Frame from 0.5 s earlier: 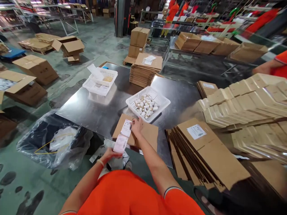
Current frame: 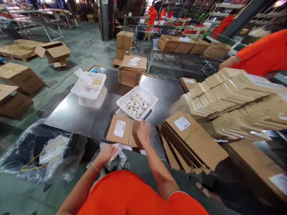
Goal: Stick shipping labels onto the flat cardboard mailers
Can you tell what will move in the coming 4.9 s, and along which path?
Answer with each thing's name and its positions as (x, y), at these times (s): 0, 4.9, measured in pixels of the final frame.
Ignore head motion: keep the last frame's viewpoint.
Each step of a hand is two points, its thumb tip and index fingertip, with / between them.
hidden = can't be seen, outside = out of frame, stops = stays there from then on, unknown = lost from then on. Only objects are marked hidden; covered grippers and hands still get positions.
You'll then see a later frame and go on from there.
left hand: (117, 145)/(116, 150) (115, 144)/(117, 140)
right hand: (139, 126)/(140, 122) (155, 133)/(159, 134)

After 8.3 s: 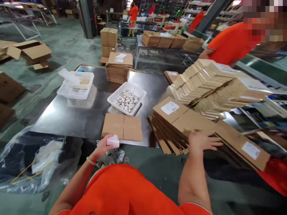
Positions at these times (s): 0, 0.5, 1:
strip of shipping labels: (113, 142) (112, 151) (114, 148)
left hand: (114, 145)/(114, 137) (106, 134)/(107, 131) (115, 141)/(114, 137)

